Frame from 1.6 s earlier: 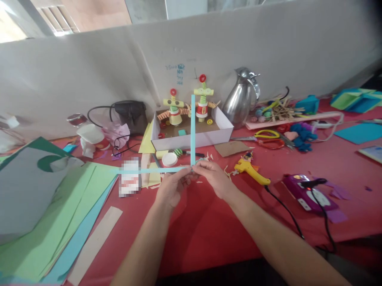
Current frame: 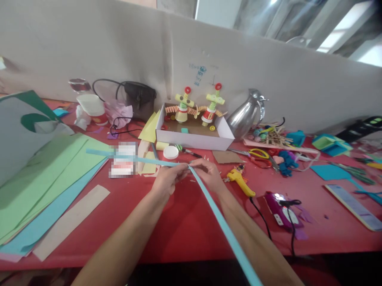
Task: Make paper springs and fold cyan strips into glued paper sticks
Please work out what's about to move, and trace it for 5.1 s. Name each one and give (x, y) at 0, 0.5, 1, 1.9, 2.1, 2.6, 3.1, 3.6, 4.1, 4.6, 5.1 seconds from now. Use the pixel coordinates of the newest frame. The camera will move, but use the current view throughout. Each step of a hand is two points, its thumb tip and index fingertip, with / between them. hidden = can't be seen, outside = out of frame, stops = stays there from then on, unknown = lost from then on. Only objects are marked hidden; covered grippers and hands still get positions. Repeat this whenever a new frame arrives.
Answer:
joined cyan paper strips: (189, 165) (188, 163) (192, 163) (194, 162) (194, 164) (194, 164) (193, 163) (197, 163) (203, 160) (197, 163) (190, 165)
left hand: (189, 164)/(186, 165) (188, 161)/(185, 162) (191, 163)/(189, 161) (192, 164)/(188, 160) (193, 164)/(188, 162) (194, 164)/(189, 161) (191, 162)/(187, 164) (188, 158)/(185, 160) (166, 151)/(163, 151) (186, 159)/(185, 155) (193, 166)/(191, 165)
right hand: (193, 169)/(190, 167) (196, 170)/(185, 163) (191, 165)/(191, 164) (196, 165)/(197, 163) (195, 166)/(197, 165) (194, 166)/(193, 167) (194, 163)/(193, 167) (197, 161)/(198, 168) (205, 158)/(206, 165) (199, 161)/(198, 164) (191, 167)/(192, 171)

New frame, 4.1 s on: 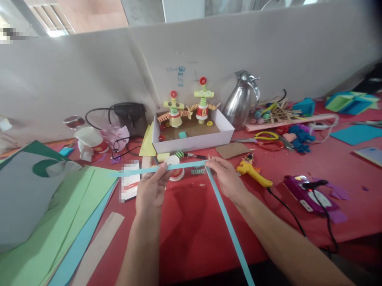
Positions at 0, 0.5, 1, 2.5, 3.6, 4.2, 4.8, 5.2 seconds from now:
joined cyan paper strips: (205, 164) (199, 168) (193, 173) (196, 171) (195, 172) (193, 174) (189, 169) (190, 169)
left hand: (166, 165)/(163, 165) (186, 169)/(185, 164) (195, 173)/(194, 172) (196, 173)/(196, 171) (196, 175)/(194, 169) (191, 172)/(188, 171) (187, 170)/(185, 167) (189, 171)/(186, 167)
right hand: (206, 161)/(209, 168) (200, 166)/(201, 169) (195, 174)/(197, 177) (195, 172)/(194, 173) (198, 170)/(198, 168) (195, 172)/(195, 171) (197, 172)/(198, 172) (192, 176)/(192, 171)

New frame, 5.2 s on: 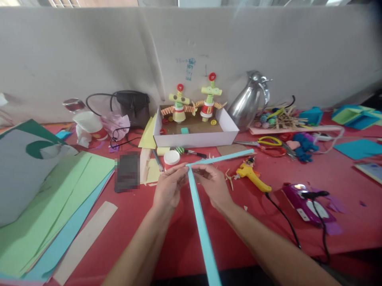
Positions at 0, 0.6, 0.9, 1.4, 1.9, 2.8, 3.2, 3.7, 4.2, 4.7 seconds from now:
joined cyan paper strips: (190, 166) (196, 167) (195, 167) (196, 168) (192, 166) (196, 173) (196, 167) (194, 170) (191, 171) (192, 168)
left hand: (189, 168)/(186, 164) (195, 170)/(192, 165) (195, 170)/(194, 165) (196, 170)/(194, 168) (191, 165)/(191, 166) (194, 172)/(190, 172) (195, 169)/(194, 169) (194, 170)/(192, 171) stops
right hand: (192, 173)/(192, 168) (196, 168)/(198, 168) (196, 169)/(198, 169) (198, 169)/(210, 161) (194, 169)/(197, 166) (200, 173)/(198, 169) (196, 169)/(195, 170) (196, 172)/(196, 169) (194, 172)/(191, 170) (200, 169)/(191, 169)

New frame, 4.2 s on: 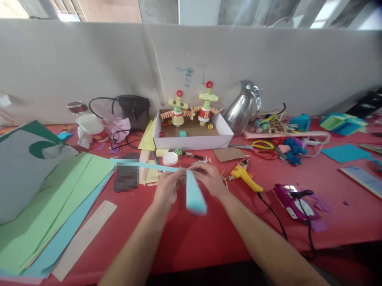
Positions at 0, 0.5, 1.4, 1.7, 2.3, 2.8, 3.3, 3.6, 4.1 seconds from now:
left hand: (188, 170)/(186, 171) (189, 168)/(187, 169) (191, 169)/(188, 164) (190, 167)/(189, 166) (186, 163)/(185, 164) (189, 165)/(189, 166) (189, 169)/(190, 164) (191, 170)/(190, 167) (193, 171)/(191, 170)
right hand: (191, 172)/(189, 170) (197, 170)/(189, 169) (195, 167)/(193, 168) (193, 168)/(192, 169) (207, 157)/(205, 158) (191, 169)/(191, 171) (193, 168)/(195, 172) (192, 171)/(194, 174) (193, 174)/(195, 177)

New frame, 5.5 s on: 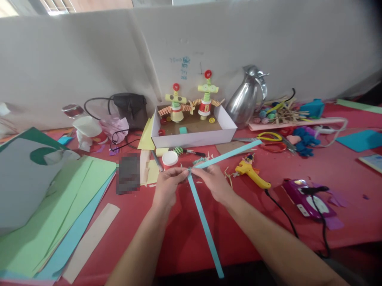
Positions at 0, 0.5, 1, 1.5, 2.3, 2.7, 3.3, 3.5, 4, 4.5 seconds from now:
right hand: (192, 168)/(193, 174) (193, 166)/(192, 169) (188, 174)/(190, 169) (190, 170)/(191, 169) (192, 170)/(203, 166) (191, 171)/(196, 168) (190, 172)/(191, 168) (189, 172)/(190, 171) (192, 171)/(193, 165) (193, 168)/(195, 173)

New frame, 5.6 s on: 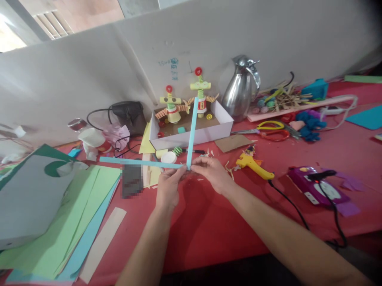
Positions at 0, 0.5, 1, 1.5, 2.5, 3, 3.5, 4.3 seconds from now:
right hand: (190, 167)/(192, 166) (190, 169)/(192, 166) (189, 170)/(190, 169) (190, 169)/(189, 170) (187, 169)/(185, 167) (189, 167)/(186, 165) (188, 168)/(184, 163) (189, 167)/(189, 168)

